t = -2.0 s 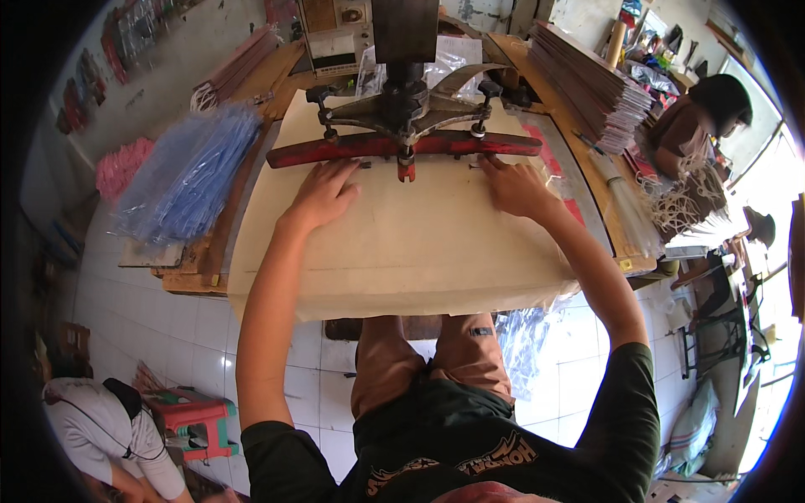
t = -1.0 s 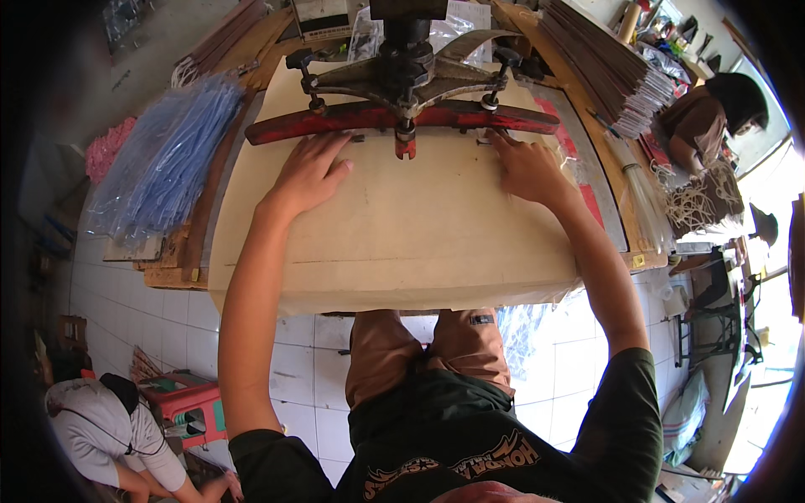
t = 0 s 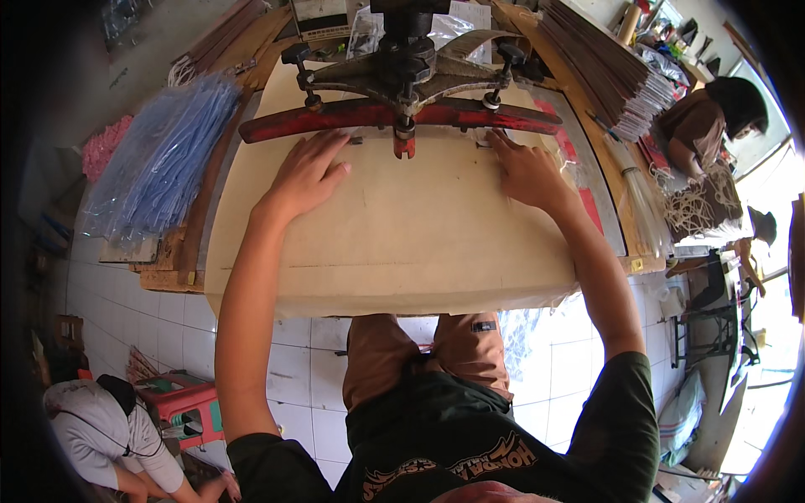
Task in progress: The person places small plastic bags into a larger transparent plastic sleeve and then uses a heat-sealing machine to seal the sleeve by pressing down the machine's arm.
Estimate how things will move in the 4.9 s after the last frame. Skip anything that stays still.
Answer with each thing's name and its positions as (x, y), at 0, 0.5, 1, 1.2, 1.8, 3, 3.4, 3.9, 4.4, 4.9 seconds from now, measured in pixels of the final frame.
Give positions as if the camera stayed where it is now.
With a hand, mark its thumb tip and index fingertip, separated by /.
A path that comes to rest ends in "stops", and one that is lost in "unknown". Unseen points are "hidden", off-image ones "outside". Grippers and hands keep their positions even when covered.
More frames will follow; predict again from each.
transparent plastic sleeve: (425, 132) (424, 133) (424, 134) (424, 135) (424, 130) (424, 131) (424, 130) (443, 119) (444, 117) (442, 124)
right hand: (512, 173)/(494, 134) (512, 170)/(495, 134) (514, 171)/(495, 133) (514, 170)/(496, 134) (510, 166)/(492, 133) (513, 162)/(490, 129) (513, 161)/(491, 128) (514, 153)/(496, 123) stops

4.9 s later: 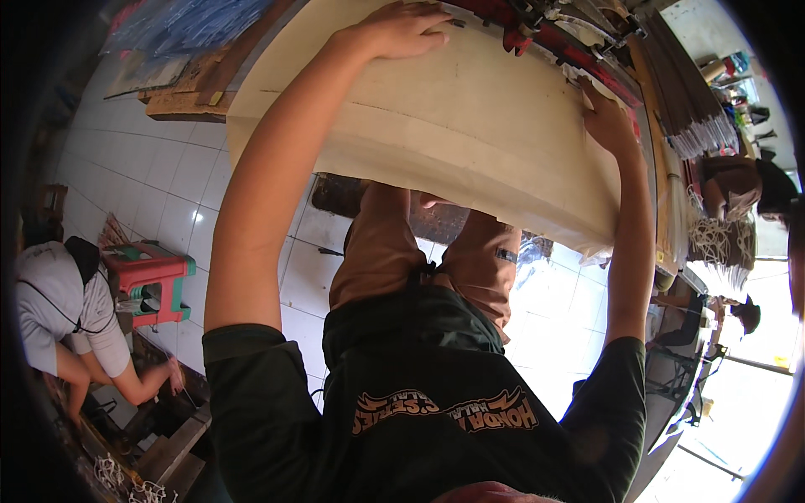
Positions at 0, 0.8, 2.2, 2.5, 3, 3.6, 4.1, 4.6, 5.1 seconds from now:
transparent plastic sleeve: (536, 50) (517, 44) (508, 39) (513, 43) (533, 52) (539, 53) (536, 55) (526, 54) (525, 48)
left hand: (440, 38)/(445, 14) (425, 34)/(434, 10) (421, 31)/(430, 9) (428, 34)/(435, 10) (437, 37)/(441, 10) (439, 36)/(442, 10) (435, 37)/(440, 13) (435, 40)/(440, 14) (429, 41)/(440, 16)
right hand: (590, 109)/(580, 75) (583, 110)/(572, 74) (574, 102)/(570, 79) (583, 109)/(572, 74) (590, 110)/(581, 74) (594, 110)/(583, 75) (595, 112)/(583, 75) (593, 117)/(580, 80) (591, 120)/(577, 83)

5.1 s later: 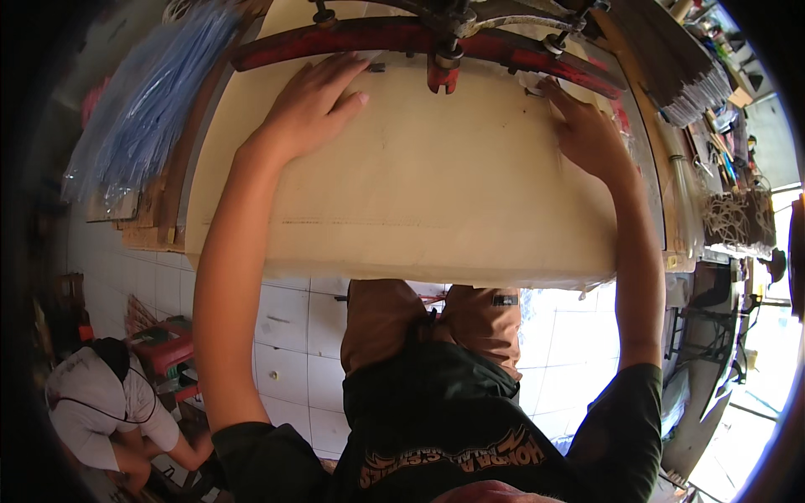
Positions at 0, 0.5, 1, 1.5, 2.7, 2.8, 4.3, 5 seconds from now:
left hand: (357, 96)/(361, 60) (356, 101)/(361, 65) (355, 106)/(362, 66) (361, 106)/(364, 67) (351, 106)/(357, 66) (350, 105)/(357, 65) (340, 98)/(356, 59) (343, 100)/(357, 61)
right hand: (568, 127)/(542, 85) (568, 131)/(545, 89) (567, 133)/(548, 92) (571, 135)/(548, 92) (570, 147)/(555, 105) (570, 148)/(556, 104) (562, 136)/(553, 97) (562, 140)/(553, 99)

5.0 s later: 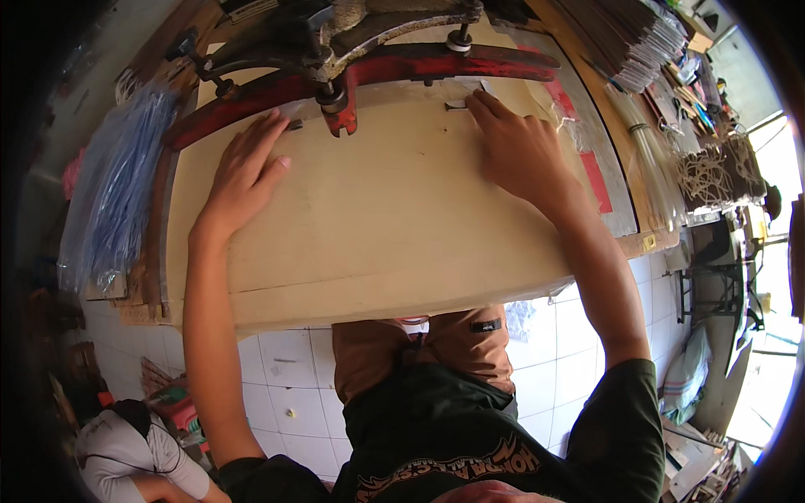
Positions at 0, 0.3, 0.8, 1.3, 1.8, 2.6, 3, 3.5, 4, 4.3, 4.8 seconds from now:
left hand: (277, 160)/(282, 119) (282, 160)/(282, 120) (281, 160)/(283, 120) (283, 161)/(283, 123) (280, 161)/(282, 119) (282, 163)/(281, 120) (286, 159)/(283, 118) (293, 157)/(285, 119) (293, 157)/(282, 117) (282, 147)/(269, 109) (260, 137)/(256, 115)
right hand: (499, 145)/(481, 104) (498, 137)/(478, 94) (494, 140)/(468, 96) (496, 142)/(470, 95) (499, 139)/(467, 94) (507, 103)/(499, 89) (486, 87)/(489, 80) (474, 84)/(486, 71) (477, 88)/(485, 73) (466, 93)/(466, 74) (438, 121)/(446, 84)

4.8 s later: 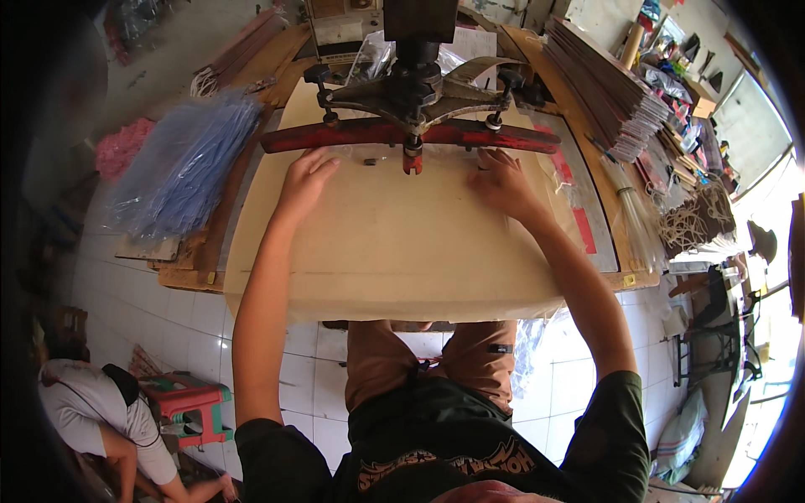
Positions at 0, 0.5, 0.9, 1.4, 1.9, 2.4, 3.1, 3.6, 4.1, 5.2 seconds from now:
transparent plastic sleeve: (428, 152) (399, 151) (428, 153) (430, 163) (428, 154) (429, 154) (395, 149) (382, 181) (406, 254) (408, 263)
left hand: (335, 164)/(331, 146) (330, 149)/(332, 144) (332, 147)/(336, 143) (330, 183)/(339, 173) (332, 157)/(335, 157) (338, 156)/(338, 157) (308, 150)/(309, 146) (293, 224)/(297, 205) (331, 344)/(324, 323) (316, 344)/(323, 329)
right hand: (470, 179)/(479, 151) (471, 162)/(478, 149) (479, 163)/(483, 156) (505, 162)/(498, 162) (485, 154)/(492, 164) (493, 154)/(500, 154) (469, 160)/(465, 160) (479, 193)/(473, 199) (512, 276)/(520, 267) (520, 302)/(521, 294)

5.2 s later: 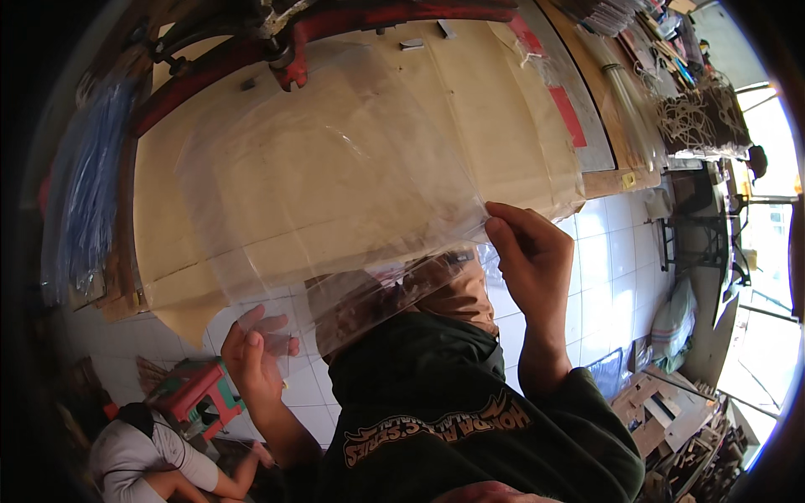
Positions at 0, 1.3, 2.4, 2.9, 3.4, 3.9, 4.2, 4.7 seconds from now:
transparent plastic sleeve: (324, 201) (352, 151) (336, 229) (347, 215) (329, 247) (325, 236) (321, 227) (323, 230)
left hand: (252, 332)/(258, 306) (471, 212)/(478, 207) (424, 228)/(440, 200) (248, 357)/(281, 322) (288, 348)/(294, 332) (282, 342)/(288, 335) (278, 337)/(283, 328) (271, 338)/(269, 325)
right hand: (489, 225)/(490, 212) (490, 229)/(486, 230) (483, 229)/(473, 228) (499, 230)/(493, 229) (500, 229)/(489, 225) (502, 226)/(493, 221) stops

